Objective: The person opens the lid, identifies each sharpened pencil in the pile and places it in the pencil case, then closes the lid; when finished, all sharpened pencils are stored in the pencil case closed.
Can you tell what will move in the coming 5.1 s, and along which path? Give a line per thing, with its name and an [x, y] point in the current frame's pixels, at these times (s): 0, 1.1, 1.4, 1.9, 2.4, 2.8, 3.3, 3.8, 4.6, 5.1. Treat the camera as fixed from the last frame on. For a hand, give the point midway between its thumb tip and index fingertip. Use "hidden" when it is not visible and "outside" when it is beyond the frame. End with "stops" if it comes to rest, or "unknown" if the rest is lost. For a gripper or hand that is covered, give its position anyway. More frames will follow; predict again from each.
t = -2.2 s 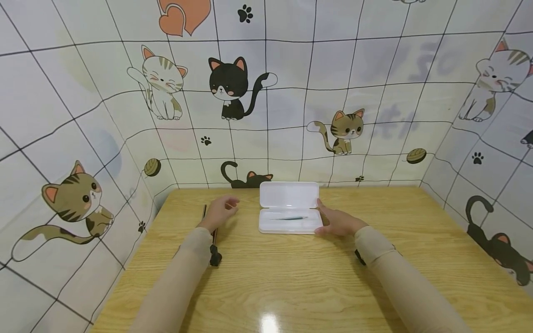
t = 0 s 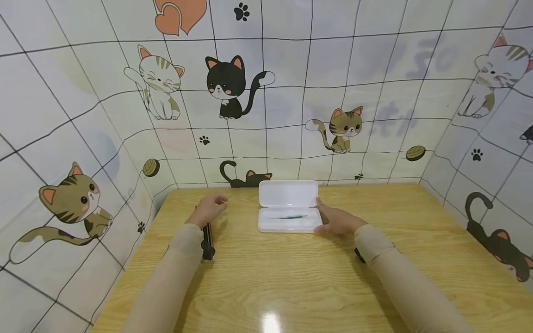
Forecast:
red pencil: [211, 235] [226, 234] [229, 234] [229, 234] [228, 234] [230, 235] [232, 235] [231, 236] [230, 233] [230, 232]
black pencil: hidden hidden [228, 231] [227, 231] [226, 232] [223, 233] hidden hidden hidden [217, 236]

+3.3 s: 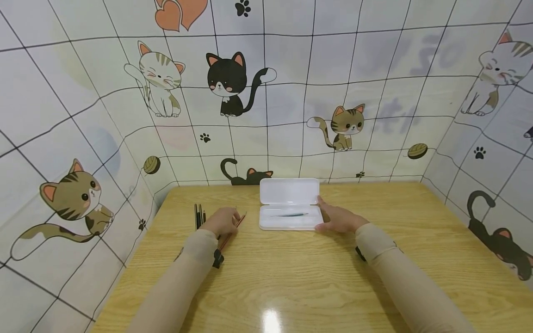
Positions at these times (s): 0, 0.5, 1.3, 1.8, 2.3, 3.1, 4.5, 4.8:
red pencil: [232, 233] [231, 234] [231, 231] [231, 229] [234, 221] [240, 208] [251, 196] [253, 194]
left hand: [241, 226] [242, 226] [242, 220] [242, 216] [243, 206] [247, 193] [256, 184] [258, 183]

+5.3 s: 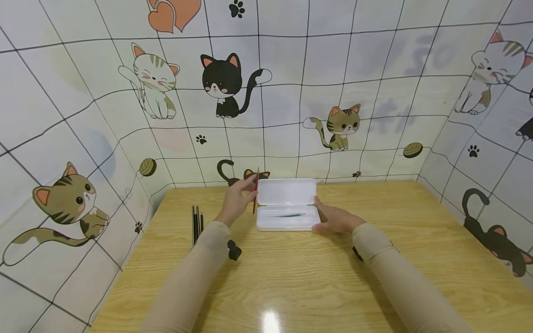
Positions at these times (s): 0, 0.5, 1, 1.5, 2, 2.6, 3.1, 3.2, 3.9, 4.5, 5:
red pencil: [256, 191] [260, 191] [263, 192] [264, 196] [270, 196] [271, 196] [275, 196] [276, 196] [281, 215] stops
left hand: [260, 183] [264, 182] [268, 184] [270, 188] [276, 194] [278, 193] [281, 196] [282, 197] [277, 196] [268, 194] [252, 194]

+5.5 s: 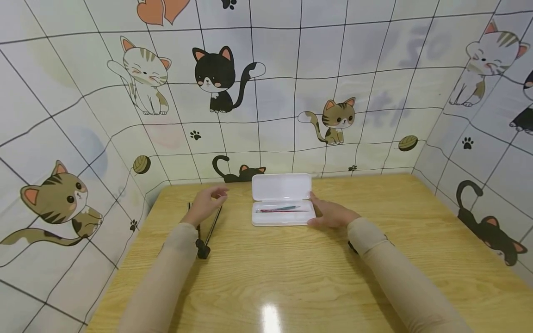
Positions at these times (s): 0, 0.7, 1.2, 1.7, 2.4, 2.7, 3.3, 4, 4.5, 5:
left hand: [231, 194] [225, 205] [225, 208] [227, 218] [227, 217] [226, 218] [222, 222] [223, 218] [222, 216] [220, 207]

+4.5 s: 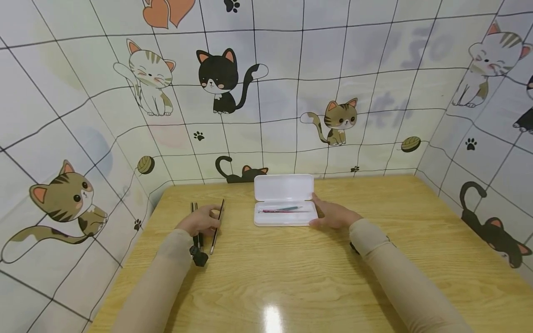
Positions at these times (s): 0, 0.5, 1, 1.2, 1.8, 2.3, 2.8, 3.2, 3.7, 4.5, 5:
black pencil: [217, 226] [216, 217] [220, 208] [222, 204] [231, 192] [237, 188] [246, 183] [253, 182] [260, 184] [267, 188] [271, 188]
left hand: [225, 216] [223, 207] [225, 198] [226, 195] [234, 187] [243, 182] [250, 178] [259, 178] [266, 182] [270, 185] [276, 185]

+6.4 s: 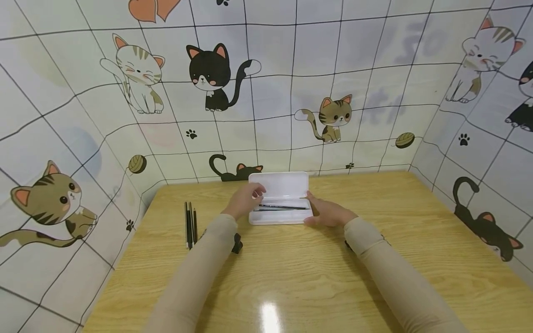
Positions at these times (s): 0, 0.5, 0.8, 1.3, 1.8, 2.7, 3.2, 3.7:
black pencil: [196, 229] [196, 229] [196, 229] [196, 229] [196, 229] [200, 232] [210, 234] [222, 231]
left hand: [267, 196] [243, 191] [230, 191] [209, 193] [201, 194] [211, 204] [221, 209] [224, 214]

